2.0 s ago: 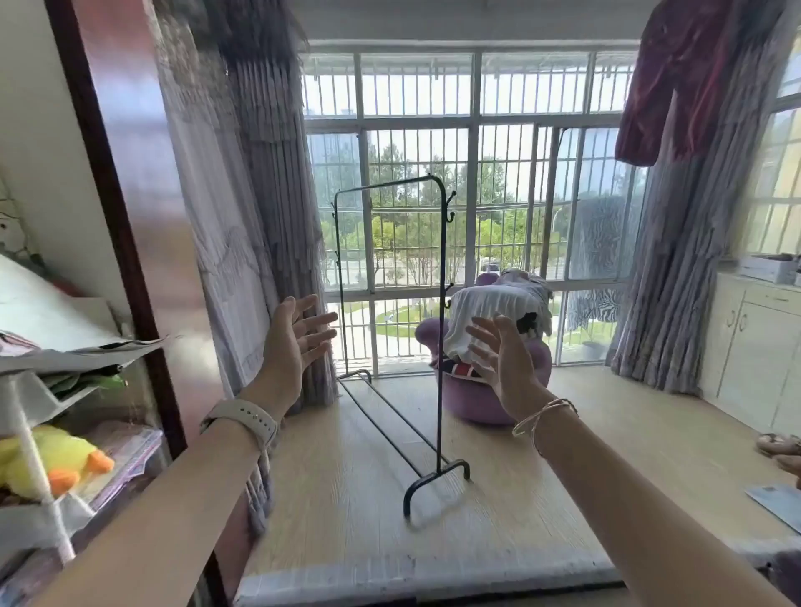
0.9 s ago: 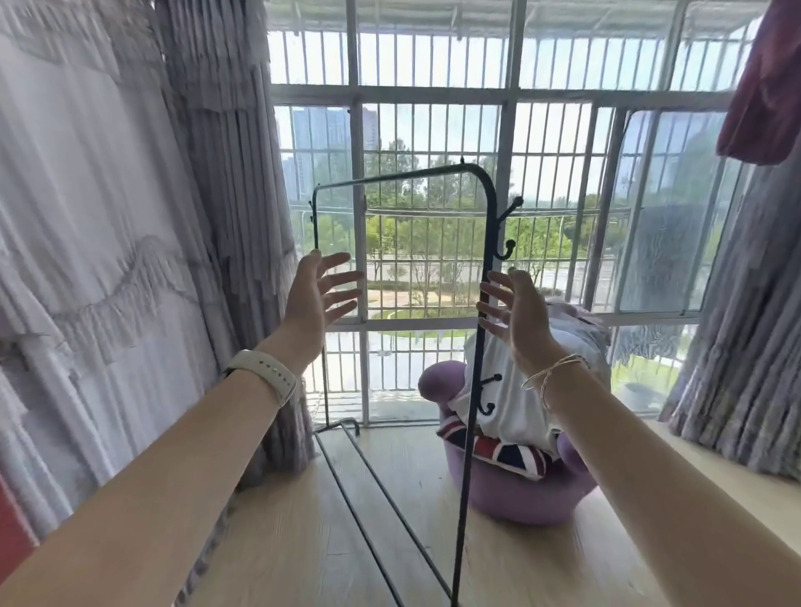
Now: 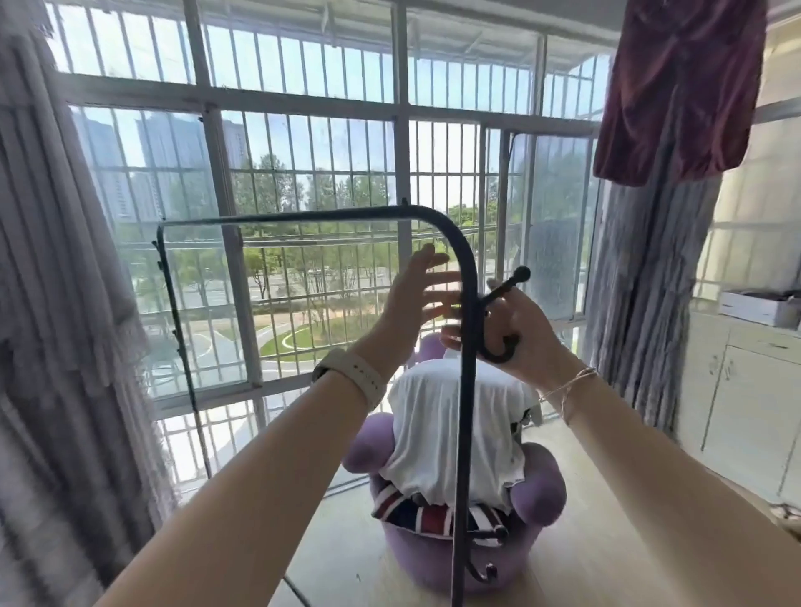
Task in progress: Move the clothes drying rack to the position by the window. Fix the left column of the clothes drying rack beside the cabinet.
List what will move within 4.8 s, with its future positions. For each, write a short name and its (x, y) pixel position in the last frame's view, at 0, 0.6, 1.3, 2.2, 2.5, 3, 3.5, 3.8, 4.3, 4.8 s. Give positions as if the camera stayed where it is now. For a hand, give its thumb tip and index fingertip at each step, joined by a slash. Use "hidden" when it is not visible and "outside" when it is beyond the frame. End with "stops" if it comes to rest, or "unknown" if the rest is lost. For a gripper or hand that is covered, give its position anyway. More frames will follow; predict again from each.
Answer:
black metal clothes drying rack: (468, 369) (427, 338) (419, 363) (417, 389) (341, 423) (75, 538) outside outside outside outside
left hand: (434, 249)/(455, 263) (422, 220)/(444, 247) (409, 213)/(431, 235) (367, 220)/(377, 240) (284, 222)/(298, 245) outside outside outside outside outside
right hand: (480, 282)/(449, 300) (431, 251)/(430, 285) (424, 253)/(433, 262) (388, 261)/(384, 251) (305, 275)/(251, 281) outside outside unknown

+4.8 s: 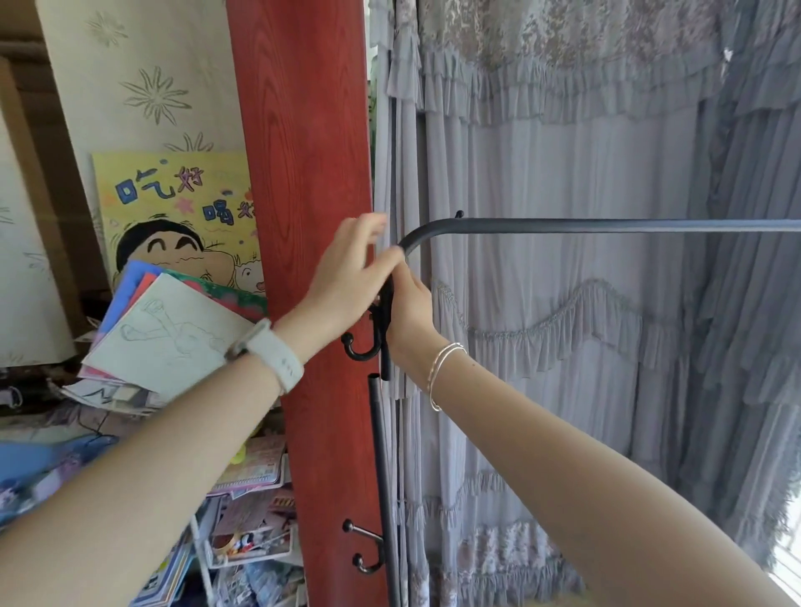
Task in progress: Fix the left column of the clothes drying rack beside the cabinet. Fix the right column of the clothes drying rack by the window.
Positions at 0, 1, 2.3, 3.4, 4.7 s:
black metal clothes drying rack: (384, 363) (397, 362) (394, 384) (392, 337) outside
left hand: (393, 248)/(393, 230) (387, 365)/(410, 374) (391, 376)/(411, 374) (424, 230)/(433, 239) outside
right hand: (386, 255)/(365, 268) (404, 252)/(383, 278) (396, 279)/(380, 306) (463, 235)/(435, 261) outside

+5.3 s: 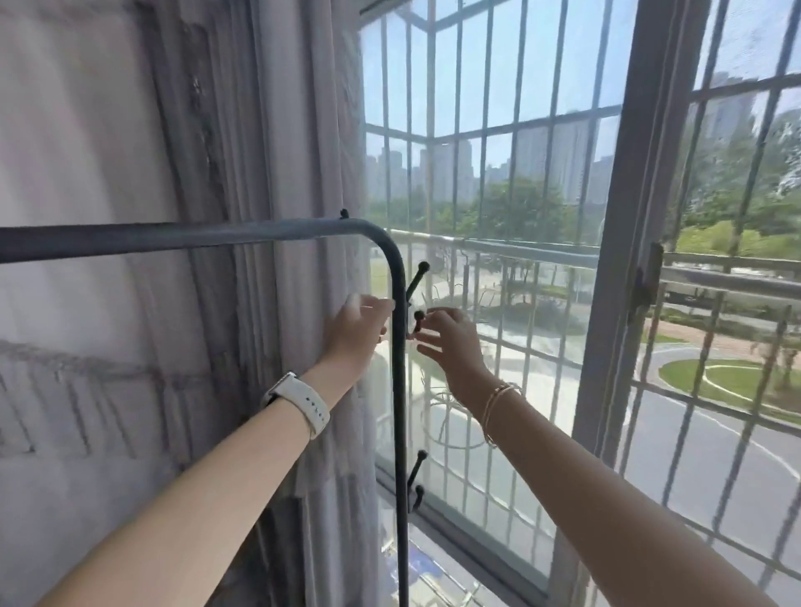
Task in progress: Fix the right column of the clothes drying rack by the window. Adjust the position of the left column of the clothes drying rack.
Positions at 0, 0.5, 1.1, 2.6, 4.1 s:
black metal clothes drying rack: (399, 369) (388, 337) (350, 330) hidden hidden
left hand: (393, 301)/(388, 307) (390, 270)/(388, 284) (348, 264)/(347, 273) unknown
right hand: (426, 319)/(424, 317) (383, 334)/(384, 366) (346, 319)/(337, 342) unknown

